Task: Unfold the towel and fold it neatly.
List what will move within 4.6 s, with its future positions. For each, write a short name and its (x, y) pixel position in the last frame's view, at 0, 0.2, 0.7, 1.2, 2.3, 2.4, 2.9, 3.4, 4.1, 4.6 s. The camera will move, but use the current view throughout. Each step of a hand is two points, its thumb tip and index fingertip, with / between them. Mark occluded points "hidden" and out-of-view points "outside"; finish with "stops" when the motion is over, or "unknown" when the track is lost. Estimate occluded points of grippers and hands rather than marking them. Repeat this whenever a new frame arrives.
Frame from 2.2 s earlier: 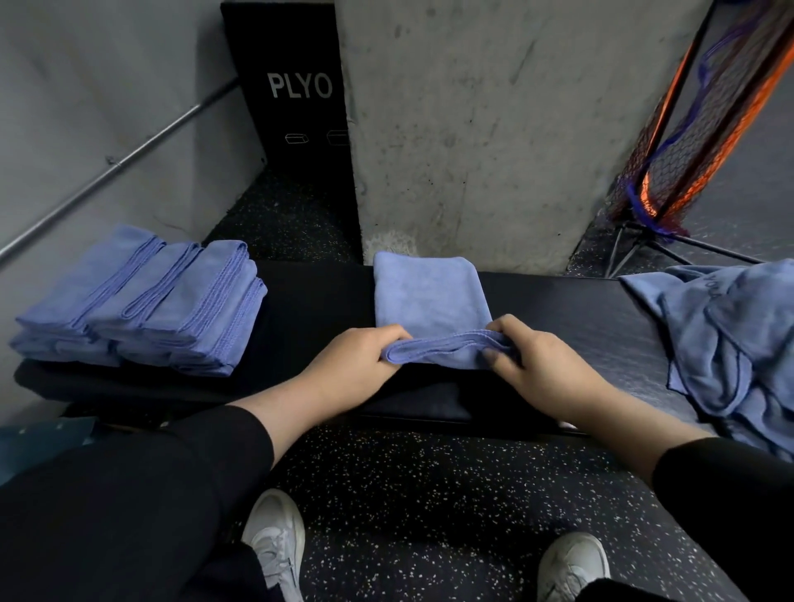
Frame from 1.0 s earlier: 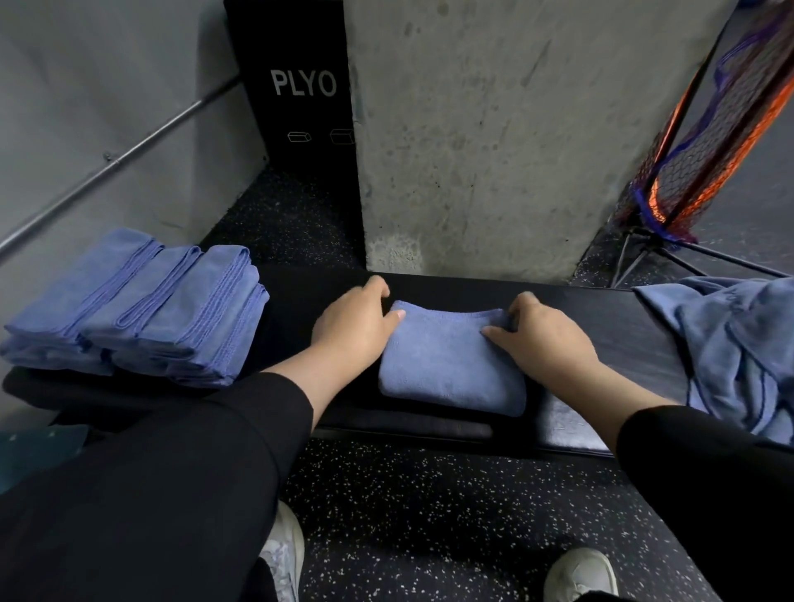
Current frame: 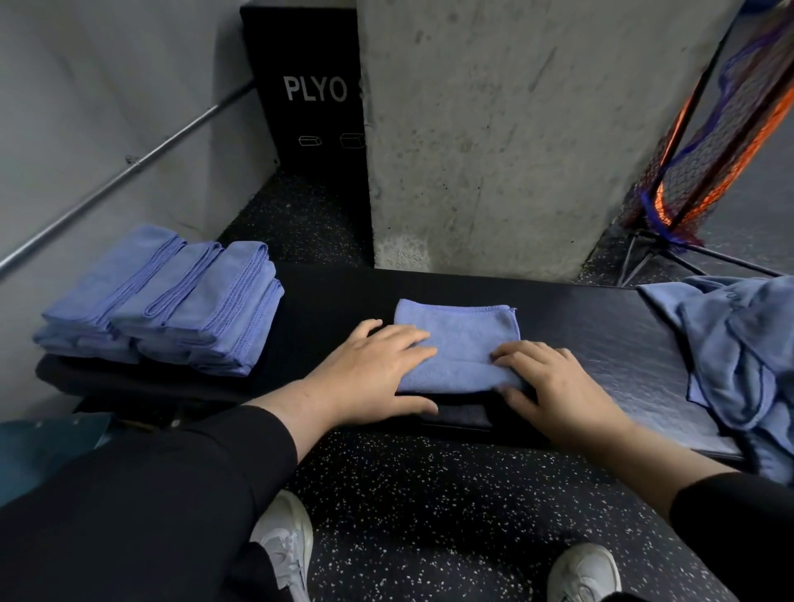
blue microfiber towel: (457, 346) (460, 349) (461, 334) (460, 318) (176, 220) (134, 220) (87, 237) (95, 250) (108, 250) (108, 250)
left hand: (434, 400)/(432, 348) (424, 366)/(414, 365) (420, 323)/(420, 309) (427, 333)/(421, 306) (112, 241)/(123, 236) (75, 237)/(75, 236) (30, 261)/(29, 273) (50, 272)/(51, 261) (20, 246)/(24, 247) (248, 181)/(256, 179)
right hand: (498, 388)/(492, 370) (503, 371)/(512, 371) (498, 335)/(503, 306) (498, 330)/(499, 314) (228, 181)/(230, 190) (183, 174)/(177, 180) (129, 196)/(142, 202) (115, 216)/(122, 216) (111, 207)/(110, 195) (302, 240)/(303, 227)

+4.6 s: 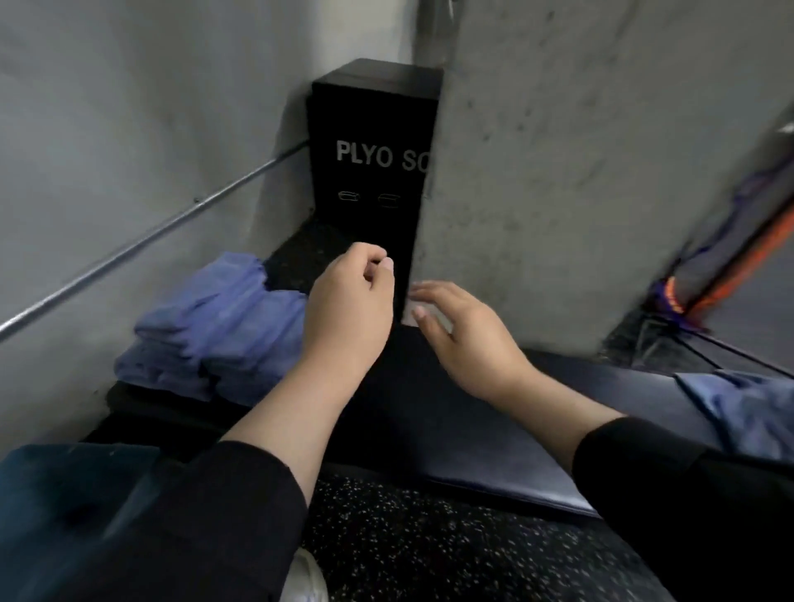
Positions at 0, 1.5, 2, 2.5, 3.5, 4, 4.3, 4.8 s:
blue Yoga Fitness towel: hidden outside (639, 457) (608, 451) (522, 402) (512, 402) (480, 439) (473, 431)
left hand: (383, 257)/(385, 255) (676, 386)/(680, 394) (527, 320)/(551, 344) (505, 286)/(513, 313) (448, 274)/(432, 302) (445, 268)/(447, 276) (463, 377)/(449, 378) (411, 400)/(389, 392)
right hand: (416, 310)/(409, 296) outside (577, 341)/(565, 342) (539, 352)/(550, 370) (602, 372)/(612, 379) (607, 302)/(601, 292) (555, 419)/(547, 381) (549, 398)/(560, 403)

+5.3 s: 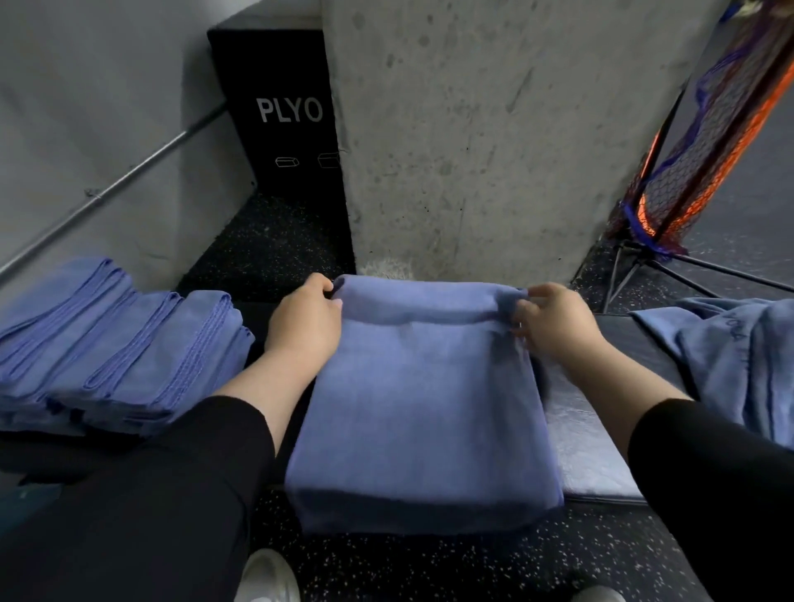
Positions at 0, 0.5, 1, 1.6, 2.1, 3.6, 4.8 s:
blue Yoga Fitness towel: (422, 403) (429, 406) (427, 407) (434, 398) (437, 394) (441, 362) (446, 383)
left hand: (336, 297)/(332, 292) (340, 383)/(311, 379) (357, 357)/(333, 348) (337, 359)/(327, 368) (363, 405)/(370, 383) (388, 402)/(387, 366) (350, 383)/(322, 409)
right hand: (519, 304)/(522, 305) (526, 381)/(552, 393) (512, 351)/(517, 338) (533, 356)/(540, 360) (508, 403)/(515, 406) (516, 405)/(517, 383) (541, 402)/(569, 425)

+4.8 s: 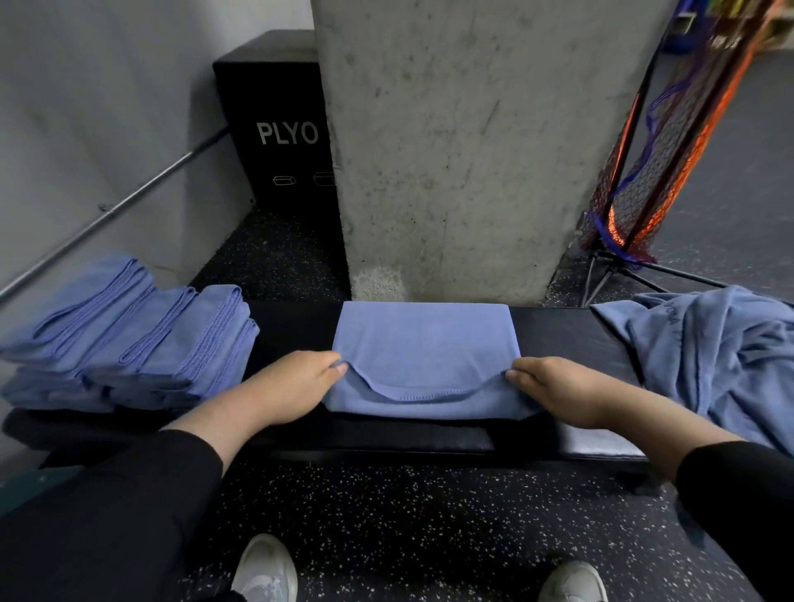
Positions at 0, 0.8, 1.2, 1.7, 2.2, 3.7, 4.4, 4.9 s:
blue Yoga Fitness towel: (426, 360) (419, 362) (419, 383) (421, 399) (422, 381) (420, 399) (419, 382) (419, 385)
left hand: (343, 361)/(319, 384) (346, 300)/(339, 327) (351, 336)/(336, 359) (330, 317)/(329, 339) (347, 315)/(339, 336) (333, 349)/(321, 372) (333, 314)/(328, 323) (345, 331)/(346, 331)
right hand: (505, 374)/(529, 392) (499, 313)/(507, 339) (499, 337)/(512, 361) (512, 327)/(505, 339) (495, 313)/(500, 334) (496, 351)/(505, 371) (498, 319)/(511, 328) (488, 337)/(497, 332)

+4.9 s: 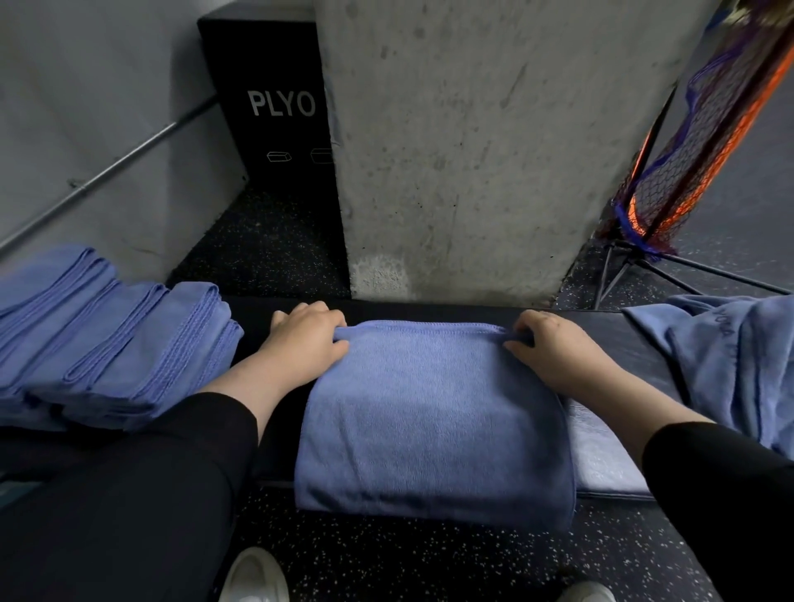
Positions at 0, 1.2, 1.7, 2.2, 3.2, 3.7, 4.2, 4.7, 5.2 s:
blue Yoga Fitness towel: (434, 420) hidden (486, 407) (449, 413) (449, 413) (460, 416) (461, 384) (466, 443) (457, 416)
left hand: (343, 336)/(344, 334) (263, 222)/(271, 243) (305, 233)/(309, 223) (385, 382)/(393, 353) (404, 444)/(413, 386) (434, 477)/(412, 454) (378, 401)/(360, 419) (355, 435)/(330, 455) (342, 352)/(332, 371)
right hand: (507, 345)/(518, 340) (733, 234)/(690, 248) (579, 238)/(584, 225) (453, 395)/(469, 344) (462, 442)/(456, 416) (542, 450)/(547, 455) (561, 444)/(562, 436) (578, 418)/(608, 446) (552, 352)/(566, 375)

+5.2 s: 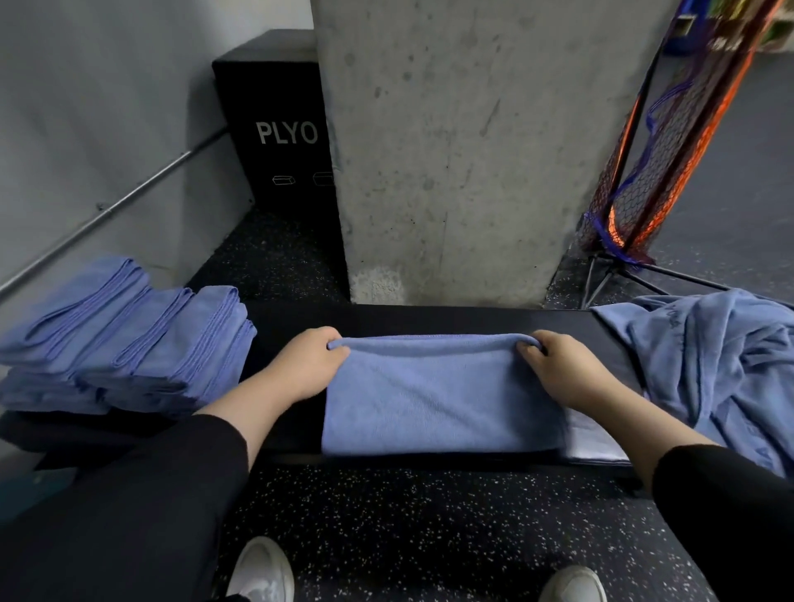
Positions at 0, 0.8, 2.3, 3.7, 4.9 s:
blue Yoga Fitness towel: (440, 393) (432, 383) (426, 368) (429, 387) (437, 379)
left hand: (343, 344)/(335, 359) (408, 384)/(407, 345) (374, 432)/(385, 402) (380, 352)/(369, 368) (413, 386)/(414, 351)
right hand: (523, 342)/(535, 361) (447, 374)/(451, 352) (442, 429)/(440, 414) (473, 343)/(489, 363) (467, 378)/(483, 377)

